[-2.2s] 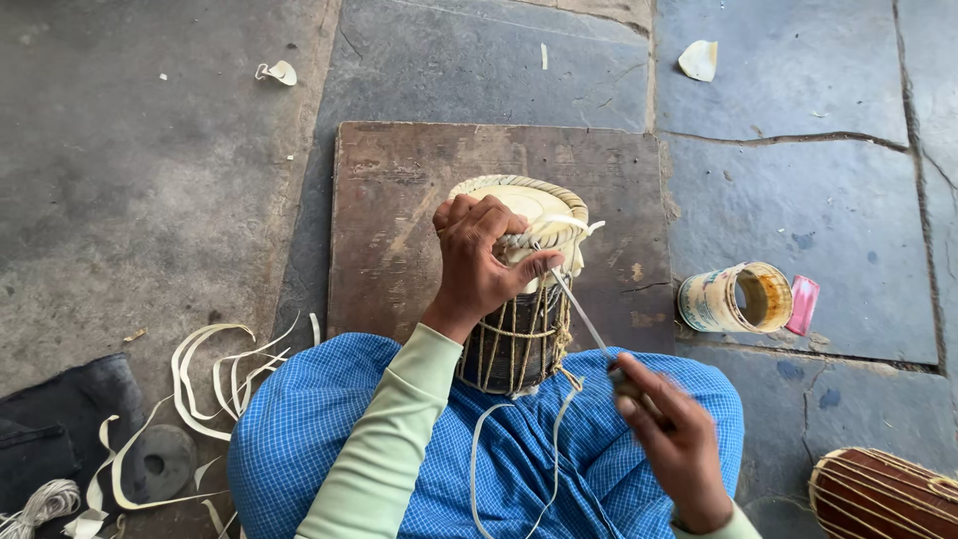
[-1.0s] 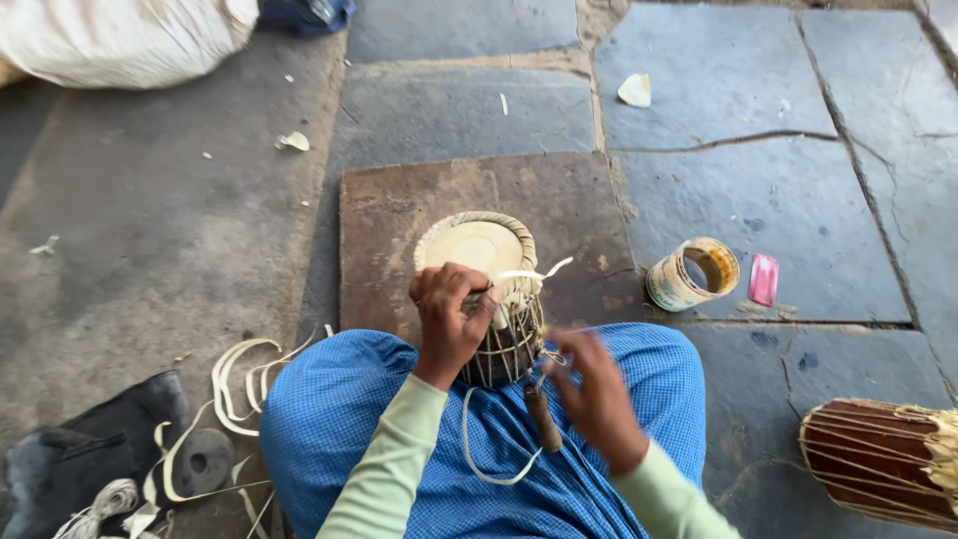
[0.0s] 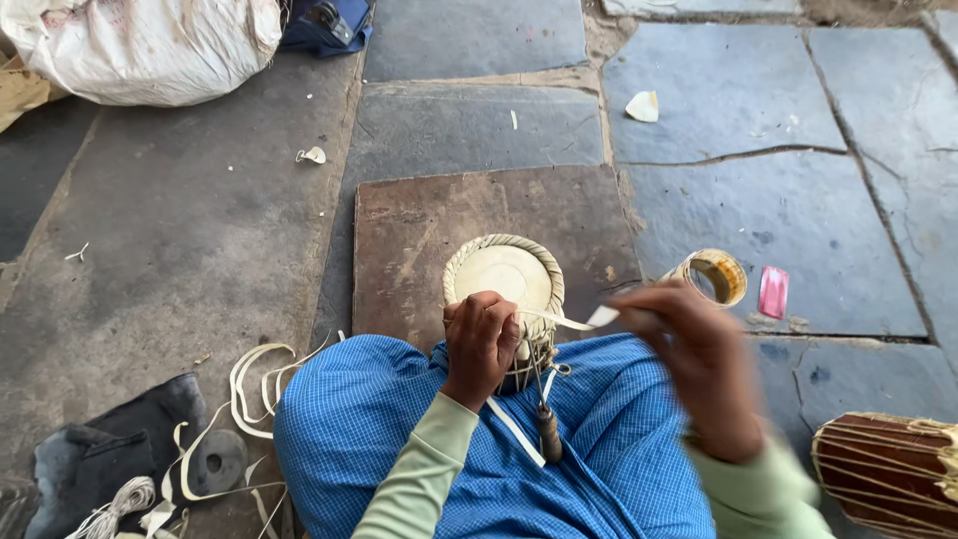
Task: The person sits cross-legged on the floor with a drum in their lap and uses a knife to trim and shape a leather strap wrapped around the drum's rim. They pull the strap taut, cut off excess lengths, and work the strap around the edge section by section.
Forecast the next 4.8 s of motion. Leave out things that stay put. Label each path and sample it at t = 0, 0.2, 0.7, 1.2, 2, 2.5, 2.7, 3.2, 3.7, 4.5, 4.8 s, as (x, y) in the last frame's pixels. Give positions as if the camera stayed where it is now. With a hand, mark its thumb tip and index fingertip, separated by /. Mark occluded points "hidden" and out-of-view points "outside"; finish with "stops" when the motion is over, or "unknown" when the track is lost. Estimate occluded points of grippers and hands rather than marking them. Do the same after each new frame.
small laced drum with cream head: (504, 299) (498, 299) (501, 300) (499, 303) (499, 303) (505, 299) (506, 298) (508, 297) (510, 297) (532, 259) (542, 281)
wooden-handled awl: (545, 407) (545, 407) (545, 407) (545, 407) (545, 407) (545, 407) (545, 407) (545, 407) (545, 407) (589, 343) (619, 401)
long cream leather strap: (566, 320) (524, 330) (576, 282) (482, 388) (484, 379) (474, 309) (482, 307) (485, 320) (497, 327) (544, 187) (599, 223)
left hand: (519, 316)/(514, 309) (512, 322)/(509, 312) (510, 320)/(496, 323) (573, 416)/(567, 399) (559, 391)/(558, 378) (520, 322)/(519, 321) (524, 324)/(521, 322) (538, 326)/(533, 319) (543, 332)/(537, 325) (571, 244)/(568, 245) (591, 294)/(584, 289)
right hand: (635, 327)/(624, 308) (542, 337)/(547, 335) (627, 378)/(622, 378) (570, 419)/(563, 375) (568, 394)/(579, 332) (576, 366)/(579, 323) (569, 357)/(565, 326) (541, 326)/(543, 318) (566, 327)/(569, 319) (591, 346)/(578, 323) (606, 415)/(601, 371)

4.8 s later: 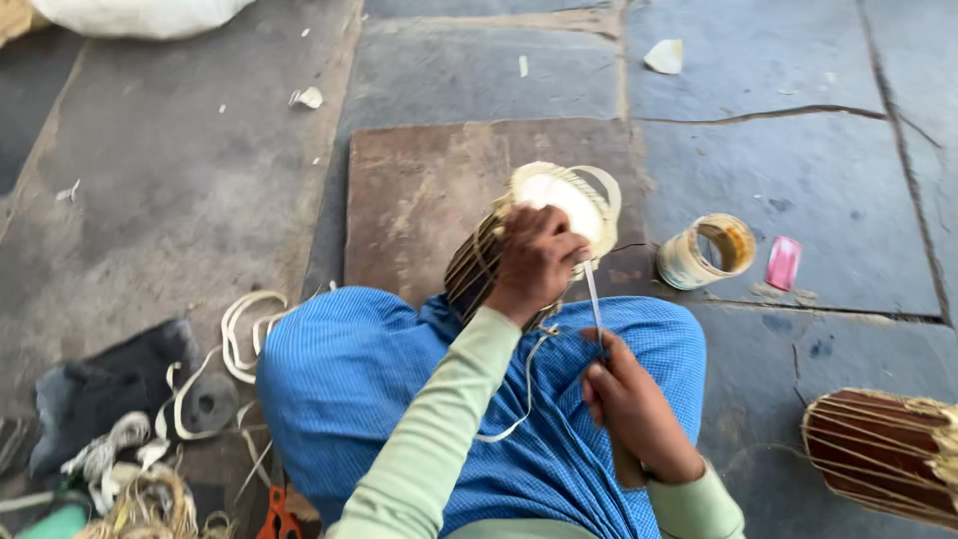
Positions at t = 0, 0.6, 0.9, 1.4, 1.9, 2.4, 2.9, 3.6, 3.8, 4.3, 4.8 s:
small laced drum with cream head: (539, 240) (498, 258) (495, 261) (497, 264) (509, 262) (504, 263) (499, 259) (491, 249) (490, 259) (478, 272) (497, 276)
wooden-handled awl: (606, 364) (603, 495) (604, 494) (604, 494) (604, 494) (604, 494) (604, 494) hidden hidden hidden hidden
long cream leather strap: (603, 180) (502, 267) (513, 309) (549, 383) (581, 411) (521, 360) (527, 371) (534, 406) (536, 409) (519, 353) (563, 389)
left hand: (590, 255)/(582, 249) (519, 301)/(513, 291) (515, 315)/(514, 305) (516, 322)/(514, 294) (538, 317)/(540, 298) (524, 322)/(522, 297) (523, 284)/(515, 284) (513, 266)/(497, 274) (508, 284)/(493, 291) (494, 308)/(478, 317) (510, 293)/(509, 293)
right hand: (596, 378)/(595, 334) (568, 430)/(559, 414) (541, 349)/(545, 346) (549, 352)/(555, 327) (561, 346)/(562, 330) (543, 343)/(537, 335) (527, 322)/(527, 317) (509, 301)/(512, 298) (498, 320)/(506, 318) (502, 367)/(506, 348) (630, 499)/(629, 478)

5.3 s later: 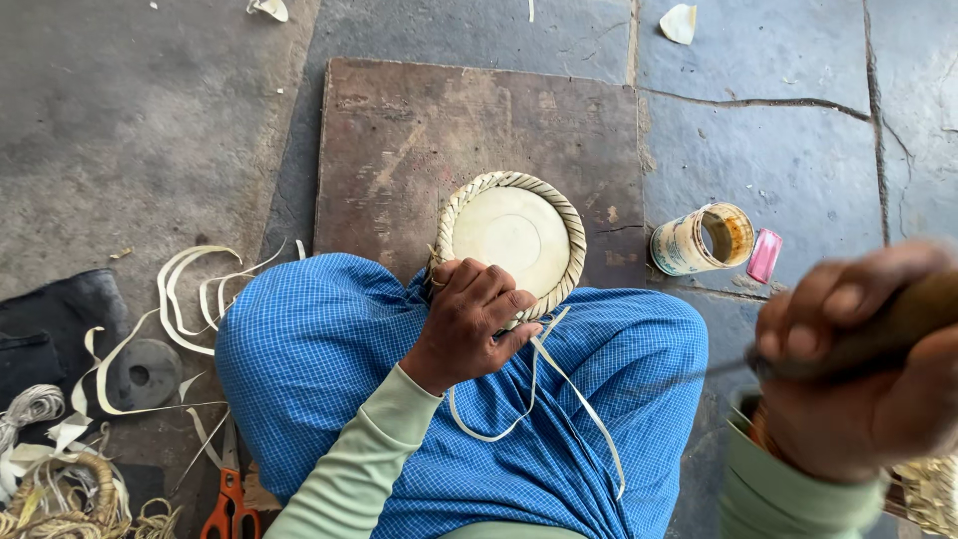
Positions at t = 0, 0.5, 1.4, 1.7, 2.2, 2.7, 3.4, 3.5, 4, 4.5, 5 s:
small laced drum with cream head: (509, 252) (518, 259) (517, 271) (512, 262) (512, 261) (508, 254) (502, 249) (503, 247) (491, 230) (489, 224) (488, 233)
wooden-handled awl: (763, 361) (649, 266) (665, 340) (725, 403) (663, 395) (691, 409) (677, 416) (662, 420) (610, 381) (534, 368) (548, 388)
long cream leather strap: (584, 404) (584, 404) (584, 404) (584, 404) (584, 404) (584, 404) (584, 404) (584, 404) (584, 404) (584, 404) (553, 364)
left hand: (542, 330)/(531, 304) (549, 338)/(542, 317) (543, 354)/(541, 335) (544, 347)/(542, 321) (542, 338)/(539, 319) (540, 332)/(538, 313) (537, 330)/(534, 311) (539, 327)/(536, 308) (527, 296)/(525, 281) (516, 281)/(526, 268) (502, 298)/(519, 279)
right hand: (881, 380)/(834, 329) (876, 251)/(743, 250) (709, 392)/(705, 345) (791, 473)/(772, 418) (723, 425)/(682, 372) (738, 469)/(693, 396) (698, 449)/(682, 406) (672, 445)/(653, 396) (616, 417)/(580, 395) (527, 388)/(531, 371) (515, 293)/(513, 289)

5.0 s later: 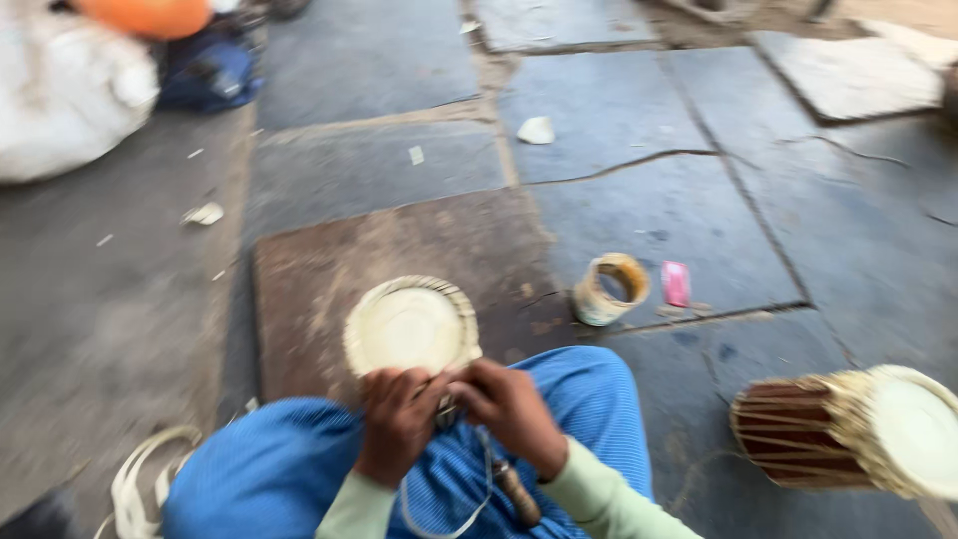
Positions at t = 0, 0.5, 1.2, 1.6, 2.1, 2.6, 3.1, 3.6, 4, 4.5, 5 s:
wooden-handled awl: (500, 469) (500, 469) (505, 469) (501, 474) (504, 474) (506, 480) (506, 480) (506, 470) outside (499, 377) (535, 403)
long cream leather strap: (484, 442) (465, 388) (551, 426) (551, 426) (551, 426) (496, 396) (469, 380) (534, 443) stops
left hand: (443, 395)/(451, 373) (452, 398)/(456, 384) (454, 384)/(448, 380) (450, 384)/(441, 379) (450, 382)/(441, 377) (464, 377)/(453, 371) (467, 393)/(456, 369) (460, 383)/(453, 362) (438, 365)/(440, 344) (456, 399)/(455, 374) (481, 389)/(460, 358)
right hand: (452, 387)/(452, 385) (467, 400)/(470, 390) (487, 475)/(487, 488) (487, 481)/(492, 496) (489, 481)/(494, 495) (496, 403)/(495, 372) (478, 368)/(480, 358) (497, 480)/(472, 457) outside (472, 388)/(481, 386) (529, 378)/(533, 386)

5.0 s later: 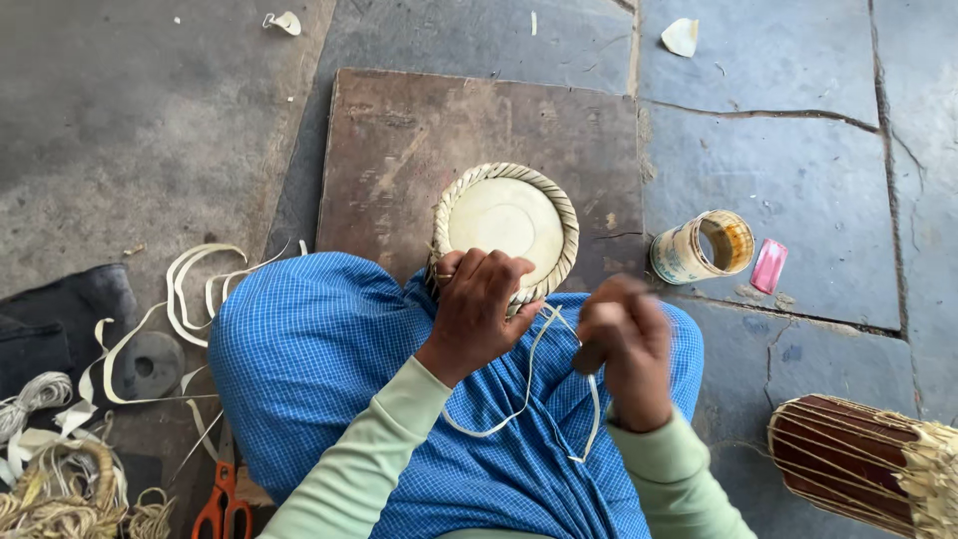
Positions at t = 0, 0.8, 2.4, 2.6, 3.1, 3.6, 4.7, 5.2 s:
small laced drum with cream head: (504, 238) (508, 228) (504, 247) (505, 258) (510, 272) (504, 283) (512, 258) (497, 239)
wooden-handled awl: (599, 341) (615, 219) (856, 267) (738, 215) (582, 167) (504, 94) (519, 233) (507, 220)
long cream leather strap: (591, 389) (591, 389) (591, 389) (591, 389) (591, 389) (591, 389) (591, 389) (493, 326)
left hand: (539, 307)/(531, 269) (530, 301)/(530, 225) (505, 269)/(508, 255) (516, 277)/(519, 254) (516, 298)/(519, 266) (502, 312)/(507, 282) (486, 282)/(484, 274) (502, 325)/(501, 335)
right hand: (597, 314)/(597, 323) (604, 258)/(614, 217) (875, 229)/(847, 229) (815, 181)/(778, 183) (722, 104)/(675, 126) (554, 11)/(525, 49) (586, 163)/(571, 157) (488, 387)/(486, 379)

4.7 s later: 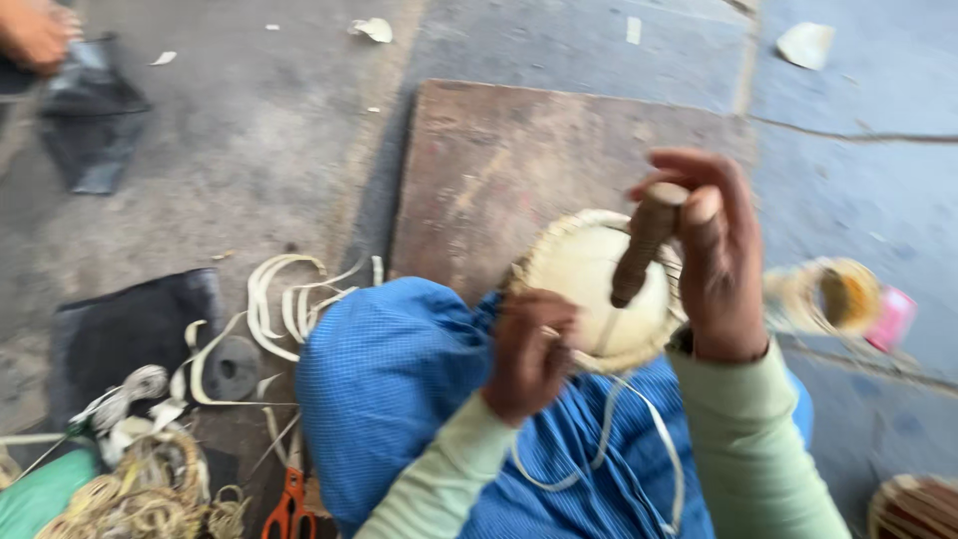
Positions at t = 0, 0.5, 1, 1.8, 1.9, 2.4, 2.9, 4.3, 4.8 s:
small laced drum with cream head: (594, 295) (579, 272) stops
wooden-handled awl: (623, 293) (612, 280) (612, 280) (612, 280) (612, 280) (612, 280) (612, 280) (612, 280) (621, 270)
long cream leather strap: (659, 427) (566, 363) (549, 416) (538, 404) (526, 410) (527, 418) (544, 416) (540, 404) (549, 405)
left hand: (572, 330)/(570, 319) (578, 366)/(574, 374) (565, 334)/(553, 337) (600, 424)/(603, 405) (596, 436)/(598, 416) (549, 351)/(550, 342) (557, 352)/(565, 345) (558, 359)/(565, 353) (557, 363)/(548, 345)
right hand: (707, 217)/(684, 203) (554, 425)/(553, 415) (564, 423)/(536, 441) (596, 438)/(603, 433) (588, 435)/(591, 428) (603, 418)/(598, 415) (579, 382)/(581, 360) (658, 313)/(684, 295) (622, 187)/(626, 145)

